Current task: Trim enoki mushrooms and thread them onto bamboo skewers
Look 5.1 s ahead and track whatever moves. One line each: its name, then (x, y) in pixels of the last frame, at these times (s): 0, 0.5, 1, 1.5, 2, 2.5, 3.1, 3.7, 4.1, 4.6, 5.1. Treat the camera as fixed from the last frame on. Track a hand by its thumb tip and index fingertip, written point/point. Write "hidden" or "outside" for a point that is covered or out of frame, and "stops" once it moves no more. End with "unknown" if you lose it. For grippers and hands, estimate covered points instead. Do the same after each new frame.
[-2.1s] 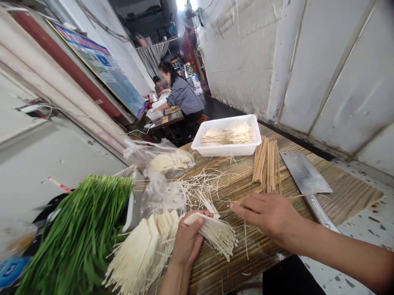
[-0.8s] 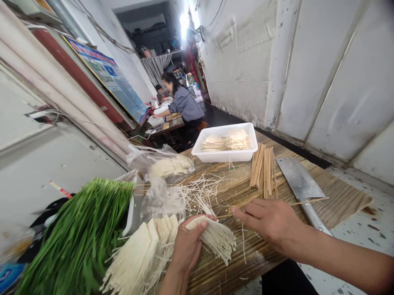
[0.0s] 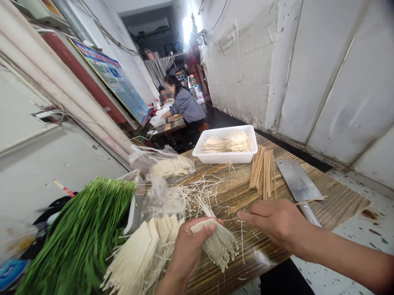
large enoki mushroom bunch: (217, 240) (219, 242) (219, 238) (223, 249) (227, 245) (226, 239) (227, 241) (232, 247) (234, 250) (235, 250) (237, 247)
bamboo skewer: (271, 209) (275, 212) (268, 209) (272, 215) (274, 214) (276, 213) (276, 214) (274, 218) (271, 220) stops
left hand: (216, 224)/(216, 221) (220, 224)/(221, 220) (220, 223)/(218, 210) (224, 232)/(226, 227) (228, 230)/(228, 218) (220, 226)/(222, 215) (219, 225)/(221, 213) (226, 230)/(227, 220) (229, 232)/(229, 221) (229, 233)/(230, 221) (230, 231)/(228, 213)
right hand: (252, 220)/(240, 218) (254, 222)/(241, 221) (254, 213)/(240, 217) (259, 222)/(248, 229) (258, 220)/(242, 223) (260, 220)/(245, 222) (260, 221)/(248, 230) (260, 224)/(244, 228) (257, 225)/(243, 229) (257, 227)/(243, 231) (256, 227)/(241, 228)

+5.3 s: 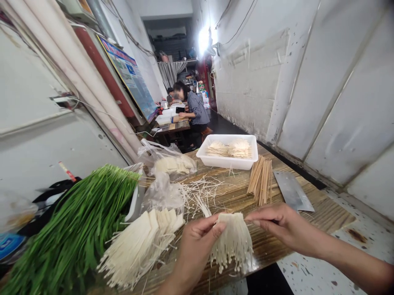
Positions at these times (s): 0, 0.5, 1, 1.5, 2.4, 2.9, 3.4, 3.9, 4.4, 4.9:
large enoki mushroom bunch: (234, 238) (234, 242) (244, 247) (233, 216) (225, 214) (218, 247) (218, 249) (219, 247) (228, 217) (243, 196)
bamboo skewer: (265, 219) (264, 222) (268, 225) (262, 213) (258, 221) (253, 285) (253, 291) (250, 292) (253, 217) (266, 200)
left hand: (226, 224)/(226, 210) (231, 228)/(231, 217) (239, 234)/(242, 225) (211, 211)/(206, 192) (199, 230)/(195, 212) outside/(212, 277) outside/(215, 276) outside/(216, 274) (198, 226)/(205, 212) (214, 218)/(220, 219)
right hand: (252, 222)/(240, 223) (255, 227)/(243, 231) (254, 230)/(251, 239) (257, 213)/(254, 221) (254, 226)/(240, 216) (245, 294)/(236, 289) outside/(233, 286) outside/(224, 281) (255, 222)/(243, 217) (268, 204)/(259, 200)

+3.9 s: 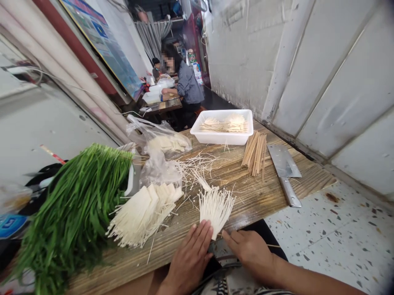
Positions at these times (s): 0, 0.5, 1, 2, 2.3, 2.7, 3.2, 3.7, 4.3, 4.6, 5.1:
large enoki mushroom bunch: (216, 211) (224, 184) (238, 165) (229, 184) (231, 184) (231, 185) stops
small enoki mushroom clump: (204, 184) (204, 184) (204, 180) (205, 171) stops
bamboo skewer: (243, 240) (248, 182) (260, 167) (255, 178) (256, 179) stops
left hand: (206, 249)/(214, 230) (197, 195)/(202, 183) (211, 188)/(217, 189) (207, 164)/(210, 162) (208, 165)/(211, 164) stops
right hand: (229, 244)/(222, 235) (249, 186)/(238, 183) (262, 170)/(253, 168) (255, 180)/(245, 180) (257, 181)/(246, 180) stops

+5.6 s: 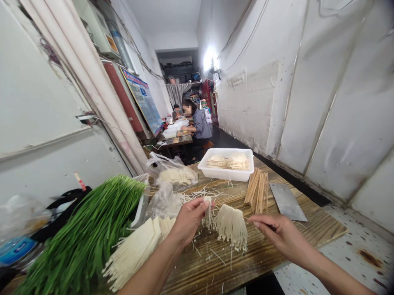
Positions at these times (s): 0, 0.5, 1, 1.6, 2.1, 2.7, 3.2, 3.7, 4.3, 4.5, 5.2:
large enoki mushroom bunch: (232, 225) (233, 224) (233, 226) (234, 226) (234, 227) (235, 229) (234, 228) (232, 226) (236, 235) (236, 235) (234, 199)
small enoki mushroom clump: (208, 209) (209, 210) (210, 211) (210, 212) (212, 215) (214, 218) (216, 216) (214, 213) (218, 225) (219, 225) (225, 191)
bamboo skewer: (254, 220) (254, 220) (255, 221) (255, 221) (256, 221) (255, 221) (255, 219) (253, 219) (256, 226) (256, 226) (252, 203)
left hand: (212, 202)/(213, 202) (212, 202)/(214, 203) (214, 203)/(214, 204) (215, 204)/(216, 205) (217, 206)/(219, 208) (219, 210)/(220, 212) (220, 208)/(222, 204) (216, 204)/(217, 200) (223, 215)/(224, 212) (224, 215)/(224, 214) (211, 207)/(213, 211)
right hand: (254, 222)/(245, 222) (255, 222)/(246, 221) (255, 223)/(246, 221) (256, 224)/(246, 222) (256, 223)/(247, 222) (257, 224)/(248, 224) (256, 221)/(247, 224) (254, 221)/(246, 224) (260, 227)/(253, 233) (258, 227)/(252, 233) (252, 203)/(246, 207)

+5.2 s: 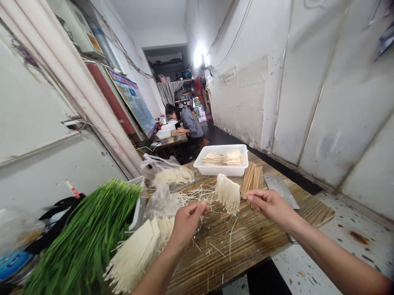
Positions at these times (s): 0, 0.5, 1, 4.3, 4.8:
large enoki mushroom bunch: (230, 194) (199, 214) (202, 223) (208, 131) (206, 128)
small enoki mushroom clump: (220, 187) (193, 208) (195, 212) hidden hidden
bamboo skewer: (246, 196) (208, 234) (202, 246) (214, 154) (212, 151)
left hand: (207, 203)/(209, 207) (178, 206)/(192, 197) (185, 212)/(191, 203) (212, 154)/(191, 144) unknown
right hand: (246, 196)/(241, 201) (214, 237)/(205, 240) (206, 252)/(200, 263) (204, 138)/(211, 139) unknown

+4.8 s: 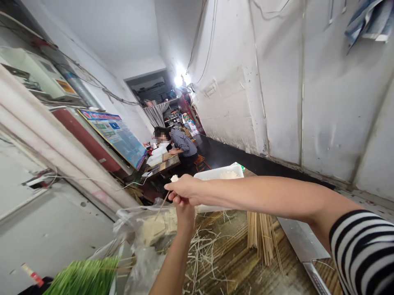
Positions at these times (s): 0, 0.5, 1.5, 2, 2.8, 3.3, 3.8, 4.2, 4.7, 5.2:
large enoki mushroom bunch: (180, 176) (180, 169) (215, 151) (211, 154) (199, 174) (193, 166) (201, 163) (204, 167) (206, 164) (206, 164)
bamboo skewer: (193, 209) (191, 201) (218, 167) (203, 176) (182, 175) (197, 185) (216, 170) (219, 175) (219, 172) (221, 171)

